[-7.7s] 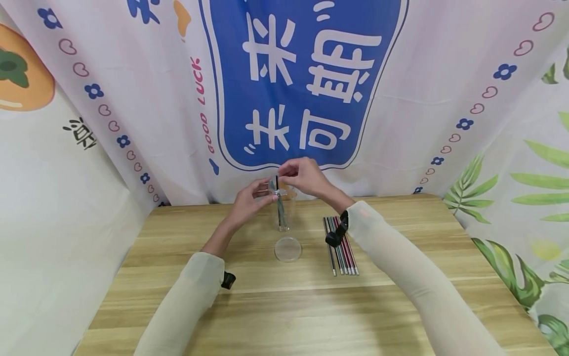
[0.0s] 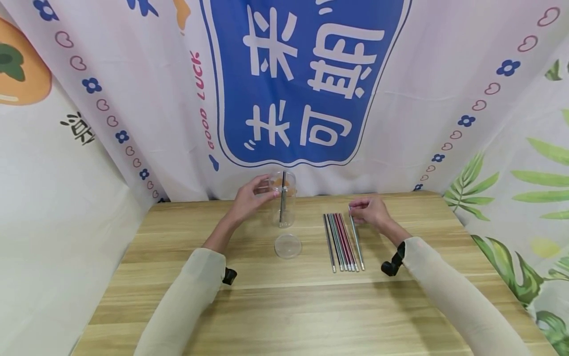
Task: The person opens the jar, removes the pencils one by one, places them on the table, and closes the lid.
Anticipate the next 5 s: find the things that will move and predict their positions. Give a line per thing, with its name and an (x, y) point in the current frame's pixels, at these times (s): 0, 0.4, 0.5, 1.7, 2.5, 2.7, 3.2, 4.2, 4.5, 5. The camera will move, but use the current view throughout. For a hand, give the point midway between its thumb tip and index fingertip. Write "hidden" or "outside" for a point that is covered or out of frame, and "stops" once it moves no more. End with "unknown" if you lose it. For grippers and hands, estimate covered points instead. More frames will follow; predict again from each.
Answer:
right hand: (341, 209) (339, 212) (339, 213) (337, 216) (335, 207) (329, 202) (313, 192) (281, 174) (276, 174) (273, 174)

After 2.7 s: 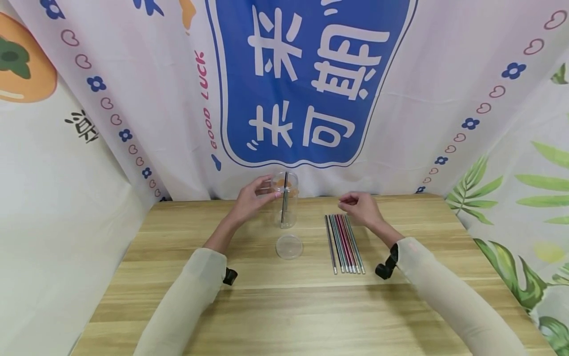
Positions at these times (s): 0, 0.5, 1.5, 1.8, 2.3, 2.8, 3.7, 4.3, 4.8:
right hand: (331, 204) (315, 193) (283, 174) (279, 175) (276, 174) (273, 173) (268, 180) stops

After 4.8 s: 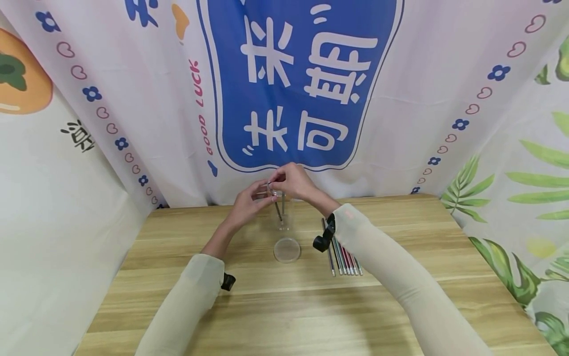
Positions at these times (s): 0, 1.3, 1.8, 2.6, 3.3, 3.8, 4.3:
dark navy pencil: (276, 204) (276, 185) (284, 176) (302, 159) (318, 167) (325, 179) (339, 197)
right hand: (262, 185) (271, 165) (286, 153) (314, 136) (330, 140) (335, 154) (342, 171)

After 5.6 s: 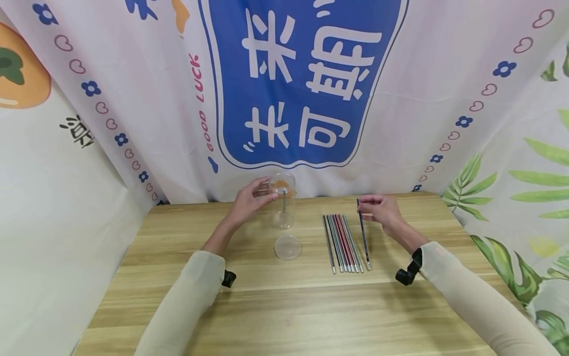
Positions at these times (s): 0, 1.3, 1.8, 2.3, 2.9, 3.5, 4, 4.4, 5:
dark navy pencil: (364, 234) (359, 241) stops
right hand: (351, 203) (344, 214) (343, 216) (343, 218) (342, 218) (336, 207) (314, 197) (299, 189) (283, 183)

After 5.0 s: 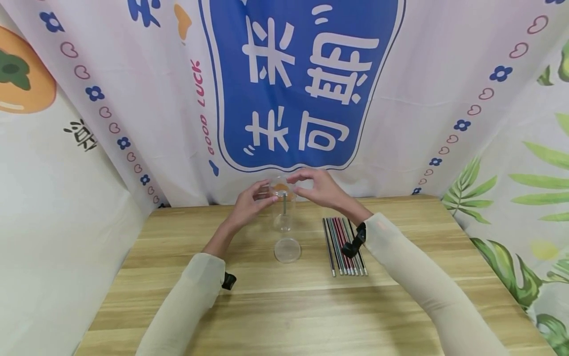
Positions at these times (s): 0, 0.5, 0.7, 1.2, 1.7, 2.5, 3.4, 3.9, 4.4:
right hand: (282, 186) (278, 191) (276, 192) (275, 193) (274, 194) (274, 194) (273, 191) (274, 188) (274, 183)

